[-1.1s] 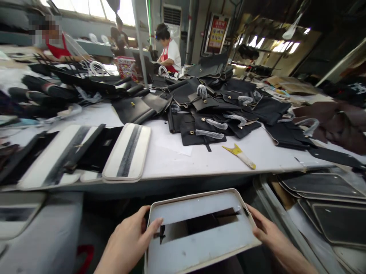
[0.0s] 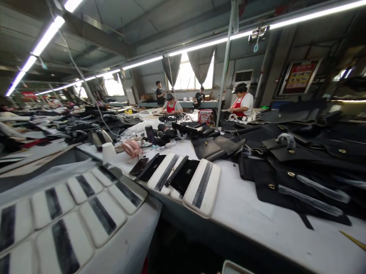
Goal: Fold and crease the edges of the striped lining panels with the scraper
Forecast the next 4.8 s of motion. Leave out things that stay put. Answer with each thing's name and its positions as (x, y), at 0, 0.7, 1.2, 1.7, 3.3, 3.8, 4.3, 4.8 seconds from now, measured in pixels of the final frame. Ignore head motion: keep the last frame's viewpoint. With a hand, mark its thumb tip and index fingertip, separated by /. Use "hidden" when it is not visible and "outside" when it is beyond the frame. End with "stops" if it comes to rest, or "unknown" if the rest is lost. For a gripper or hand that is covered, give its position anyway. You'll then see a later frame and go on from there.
black bag body with beige rim: (237, 269) (237, 269) (237, 269) (237, 269) (237, 269) (237, 269) outside outside
cream panel with dark stripe: (202, 185) (202, 185) (205, 179) (250, 139) (309, 235) outside outside outside

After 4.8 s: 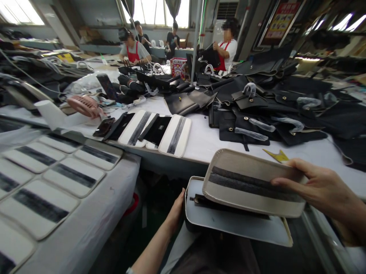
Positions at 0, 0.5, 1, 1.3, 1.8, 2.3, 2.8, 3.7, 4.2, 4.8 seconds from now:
black bag body with beige rim: (234, 221) (239, 227) (233, 220) (233, 220) (234, 219) (237, 221) (241, 216) (248, 215) (251, 214) (252, 214)
cream panel with dark stripe: (253, 185) (245, 206) (232, 206) (233, 207) (236, 206) (240, 208) (244, 207) (247, 208) stops
left hand: (186, 189)/(194, 190) (187, 186)/(200, 190) (185, 185)/(200, 189) (187, 183)/(205, 190) (186, 183)/(206, 186) (184, 186)/(194, 187) (188, 193)/(187, 202) (191, 198)/(188, 195) (192, 201)/(194, 197) (197, 198)/(195, 208)
right hand: (274, 180)/(284, 176) (241, 190)/(253, 190) (231, 195)/(234, 187) (232, 196)/(233, 182) (204, 213)/(195, 191) (204, 211)/(196, 190) (204, 211)/(197, 191) (204, 210)/(199, 189) stops

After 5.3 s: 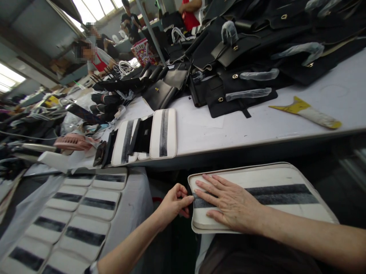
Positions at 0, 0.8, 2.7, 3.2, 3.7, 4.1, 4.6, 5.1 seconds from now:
black bag body with beige rim: (257, 207) (249, 222) hidden (235, 196) (231, 194) (230, 192) (230, 192) (232, 196)
cream panel with dark stripe: (257, 196) (248, 206) (241, 193) (237, 192) (234, 190) (233, 189) (234, 189) (236, 192)
left hand: (195, 196)/(186, 195) (192, 199)/(207, 195) (305, 223)/(312, 204) (309, 215)/(306, 203) (310, 217)/(313, 197) (307, 216)/(311, 193) (307, 215)/(317, 191) (307, 215)/(313, 192)
right hand: (209, 211)/(195, 191) (217, 202)/(210, 167) unknown

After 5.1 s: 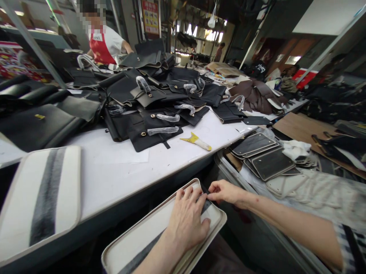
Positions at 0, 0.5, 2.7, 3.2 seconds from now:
black bag body with beige rim: (166, 237) (170, 239) (191, 212) (192, 206)
cream panel with dark stripe: (166, 232) (166, 235) (191, 204) (192, 204)
left hand: (211, 219)/(209, 199) (210, 218)/(209, 203) (180, 197)/(187, 183) (180, 199)/(188, 183)
right hand: (207, 199)/(211, 196) (206, 202)/(211, 194) (169, 182)/(170, 184) unknown

